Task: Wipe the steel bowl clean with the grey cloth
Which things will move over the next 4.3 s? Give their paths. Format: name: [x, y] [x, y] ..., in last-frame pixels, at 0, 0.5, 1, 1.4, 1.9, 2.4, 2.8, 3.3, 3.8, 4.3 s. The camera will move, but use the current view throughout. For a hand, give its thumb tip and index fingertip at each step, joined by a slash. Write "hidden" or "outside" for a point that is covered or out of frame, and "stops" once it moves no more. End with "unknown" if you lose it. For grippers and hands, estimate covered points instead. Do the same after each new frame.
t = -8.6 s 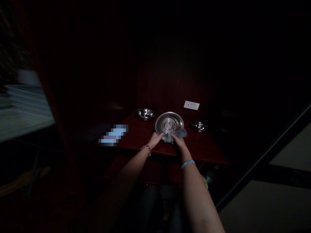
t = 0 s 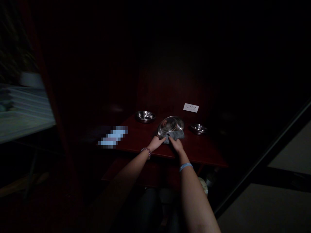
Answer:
large steel bowl: [171, 126] [171, 127] [170, 127] [169, 125] [169, 129] [168, 132] [170, 134] stops
grey cloth: [175, 136] [174, 136] [174, 136] [175, 135] [178, 134] [178, 136] [183, 136] [187, 136] [179, 130] [176, 128]
left hand: [168, 138]/[167, 134] [167, 138]/[167, 134] [167, 138]/[167, 133] [166, 135]/[166, 140] [166, 135]/[165, 143] [166, 135]/[164, 145] [166, 134]/[164, 144] [166, 134]/[164, 144] [155, 127]/[155, 129] [169, 128]/[170, 125]

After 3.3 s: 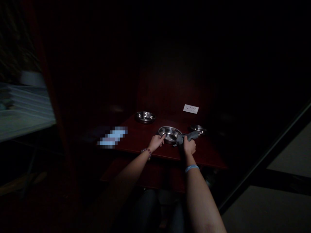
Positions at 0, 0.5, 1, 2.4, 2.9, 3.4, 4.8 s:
grey cloth: [187, 137] [179, 131] [176, 129] [171, 133] [170, 130] [169, 129] [168, 127]
left hand: [166, 135]/[164, 145] [156, 128]/[155, 130] [169, 129]/[171, 126] [167, 129]/[168, 130] [164, 126]/[167, 128] [163, 128]/[165, 128] [160, 127]/[159, 127]
right hand: [186, 136]/[188, 141] [175, 131]/[176, 132] [172, 130]/[172, 132] [169, 132]/[167, 130] [169, 129]/[165, 128] [167, 127]/[165, 127] [166, 126]/[164, 127]

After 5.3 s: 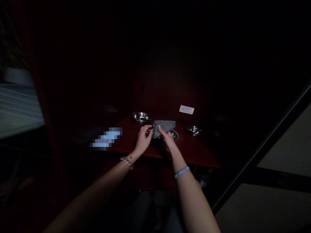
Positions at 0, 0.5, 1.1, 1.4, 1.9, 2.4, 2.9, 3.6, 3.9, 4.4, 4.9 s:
grey cloth: [163, 127] [161, 128] [149, 122] [151, 123] [149, 123] [152, 126] [157, 130] [154, 131] [154, 134] [154, 135] [157, 129]
left hand: [153, 129]/[154, 129] [158, 129]/[156, 131] [147, 128]/[148, 127] [151, 128]/[152, 128] [147, 128]/[148, 128] [149, 127]/[150, 129] [155, 128]/[155, 128] [149, 126]/[151, 124] [150, 125]/[151, 121] [151, 125]/[150, 120] [154, 128]/[153, 124]
right hand: [158, 127]/[157, 126] [159, 126]/[157, 131] [155, 133]/[157, 127] [157, 131]/[156, 127] [157, 129]/[155, 130] [164, 129]/[162, 124] [162, 126]/[169, 119] [157, 130]/[160, 134] [158, 128]/[157, 130] [152, 132]/[152, 129] [159, 125]/[158, 125]

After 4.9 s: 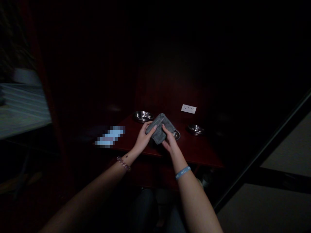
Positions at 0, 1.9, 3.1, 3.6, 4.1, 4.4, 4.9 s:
grey cloth: [160, 128] [181, 132] [178, 130] [163, 141] [166, 140] [168, 140] [163, 141]
right hand: [161, 124]/[160, 124] [189, 130]/[185, 127] [180, 129]/[178, 125] [159, 147]/[158, 138] unknown

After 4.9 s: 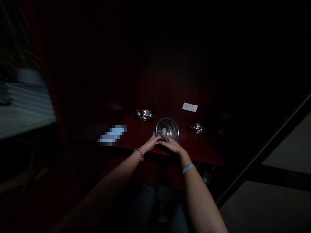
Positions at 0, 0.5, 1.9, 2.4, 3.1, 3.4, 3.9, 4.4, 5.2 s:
left hand: [162, 137]/[160, 133] [162, 136]/[161, 131] [162, 136]/[162, 131] [162, 136]/[161, 131] [159, 136]/[161, 134] [161, 135]/[160, 137] [160, 136]/[159, 137] [160, 135]/[160, 132] [157, 132]/[157, 131]
right hand: [160, 142]/[160, 135] [166, 135]/[165, 130] [170, 143]/[169, 135] [171, 146]/[169, 138] [163, 146]/[161, 136] [164, 148]/[162, 138] [169, 150]/[166, 138] [169, 141]/[171, 134] [171, 132]/[172, 129]

